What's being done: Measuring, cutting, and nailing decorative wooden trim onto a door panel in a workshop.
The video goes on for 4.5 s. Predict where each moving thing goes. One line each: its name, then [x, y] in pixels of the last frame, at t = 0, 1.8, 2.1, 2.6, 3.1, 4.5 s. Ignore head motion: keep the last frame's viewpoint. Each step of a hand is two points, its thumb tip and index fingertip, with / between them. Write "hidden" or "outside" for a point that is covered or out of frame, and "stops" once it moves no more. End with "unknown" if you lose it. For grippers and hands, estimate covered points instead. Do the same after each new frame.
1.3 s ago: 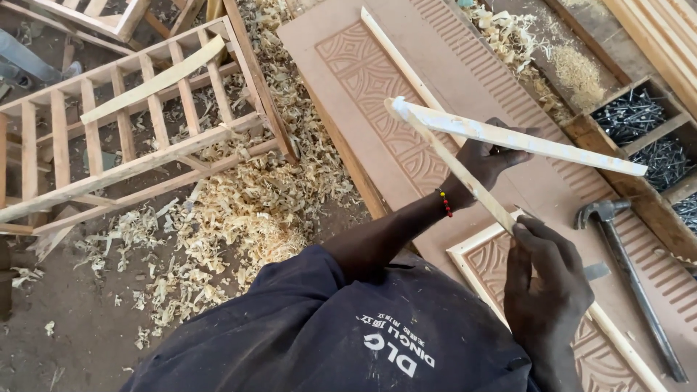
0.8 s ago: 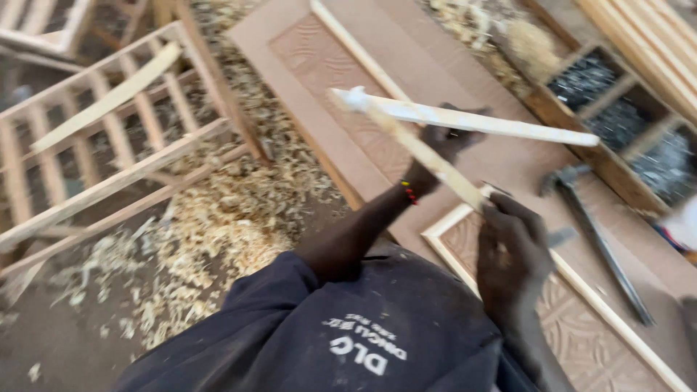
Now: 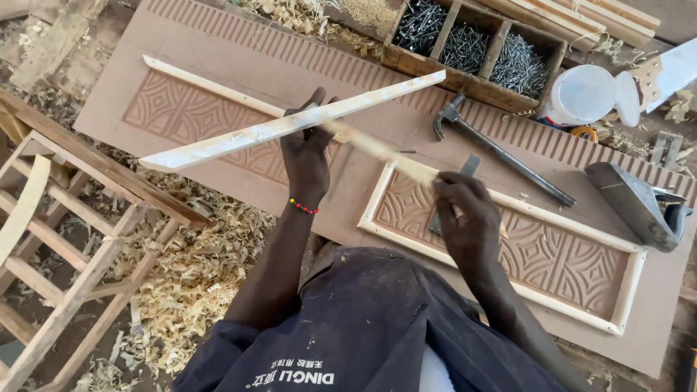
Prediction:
mitred pale wooden trim strip: [294, 122] [270, 160] [248, 177] [230, 166] [204, 153] [211, 173]
flat wooden glue spreader stick: [401, 163] hidden [678, 141] stops
left hand: [331, 121]/[318, 109] [226, 168]/[223, 164] [206, 182]/[203, 182] [191, 156]/[188, 162] [184, 150]/[179, 157] [260, 189]/[262, 183]
right hand: [439, 193]/[433, 185] [561, 81]/[562, 73] [384, 188]/[399, 174] [330, 215]/[336, 207] [308, 215]/[315, 211] [321, 213]/[326, 210]

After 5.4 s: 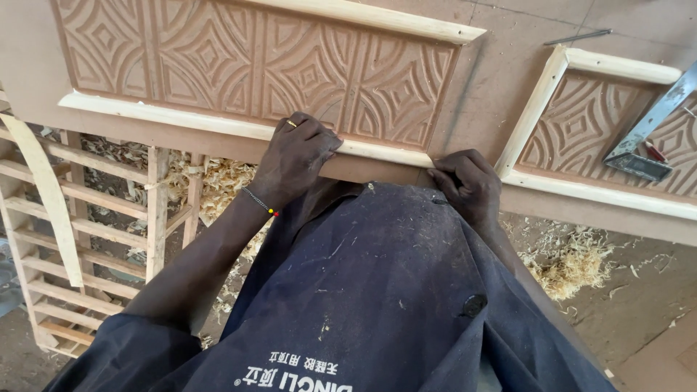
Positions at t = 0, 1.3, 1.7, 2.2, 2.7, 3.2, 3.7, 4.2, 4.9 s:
left hand: [337, 149]/[336, 146] [449, 225]/[426, 197] [454, 233]/[426, 214] [520, 140]/[502, 112] [602, 42]/[578, 1] outside outside outside outside
right hand: [430, 166]/[437, 162] outside outside unknown

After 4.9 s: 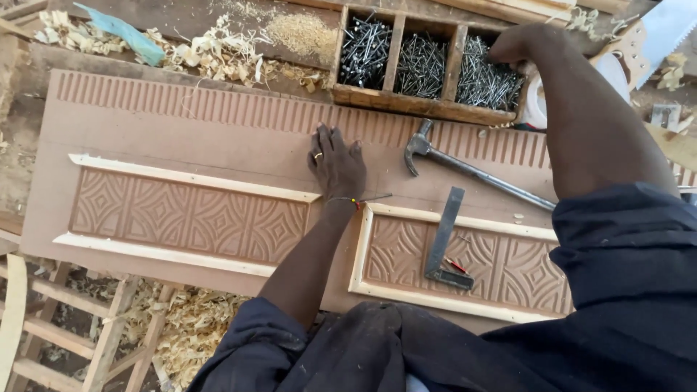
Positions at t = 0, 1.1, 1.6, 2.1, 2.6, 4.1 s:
right hand: [486, 59]/[504, 61] [494, 57]/[501, 65] [523, 52]/[525, 61] [516, 52]/[517, 54] [503, 71]/[493, 68] [494, 92]/[484, 88]

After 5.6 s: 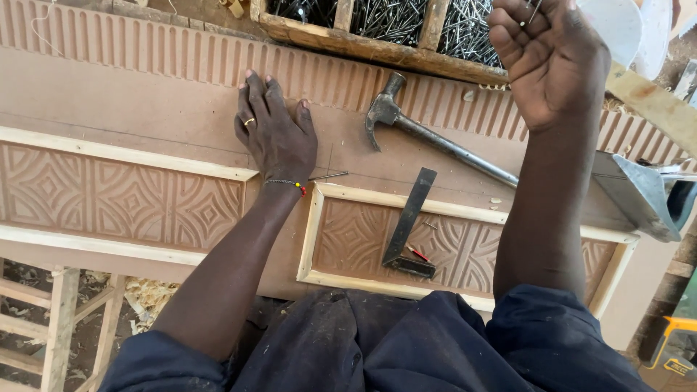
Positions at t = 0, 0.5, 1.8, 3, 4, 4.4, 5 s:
small bunch of steel nails: [530, 15] hidden [450, 237] stops
small bunch of steel nails: hidden hidden hidden hidden hidden [474, 65] [517, 94]
right hand: [562, 9]/outside [458, 185]/[450, 191] [497, 47]/[496, 39] [510, 23]/[508, 25] [472, 52]/[484, 42] [489, 43]/[485, 43] [531, 86]/[527, 84]

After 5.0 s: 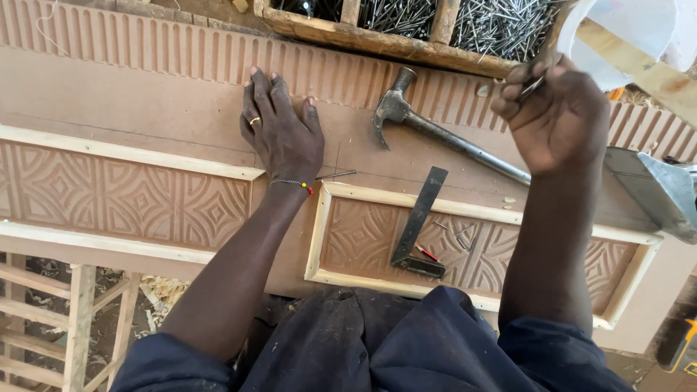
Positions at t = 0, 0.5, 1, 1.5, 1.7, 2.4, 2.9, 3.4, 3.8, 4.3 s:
small bunch of steel nails: [531, 87] [483, 61] hidden hidden hidden hidden hidden hidden [546, 177] [475, 255]
left hand: [308, 99]/[276, 75] [307, 100]/[275, 76] [307, 99]/[275, 76] [309, 98]/[276, 74] [308, 99]/[274, 73] [308, 98]/[275, 74] [308, 99]/[274, 74] [308, 98]/[276, 74] [312, 103]/[280, 79] [305, 107]/[280, 89]
right hand: [547, 78]/[542, 76] [474, 64]/[477, 54] [518, 10]/[514, 6] [494, 33]/[491, 34] [507, 27]/[504, 30] [533, 23]/[538, 35] [518, 38]/[509, 28] [534, 40]/[534, 34] [559, 173]/[556, 170] [483, 262]/[476, 249]

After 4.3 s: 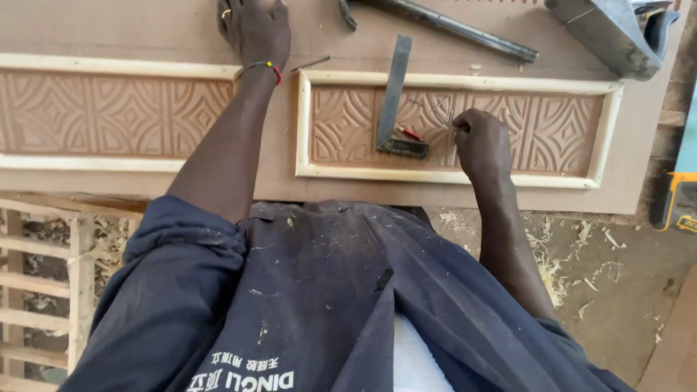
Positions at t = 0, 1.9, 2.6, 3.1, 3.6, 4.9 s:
steel claw hammer: [441, 22] hidden [254, 234] [231, 234] [243, 228] [315, 190]
left hand: [277, 7]/outside [216, 163]/[212, 150] [222, 166]/[225, 157] [232, 165]/[230, 157] [232, 167]/[229, 153] [217, 176]/[222, 156]
right hand: [464, 131]/[456, 122] [417, 114]/[408, 114] [263, 267]/[282, 238] [247, 267]/[257, 238] [263, 258]/[259, 241] [315, 220]/[332, 193]

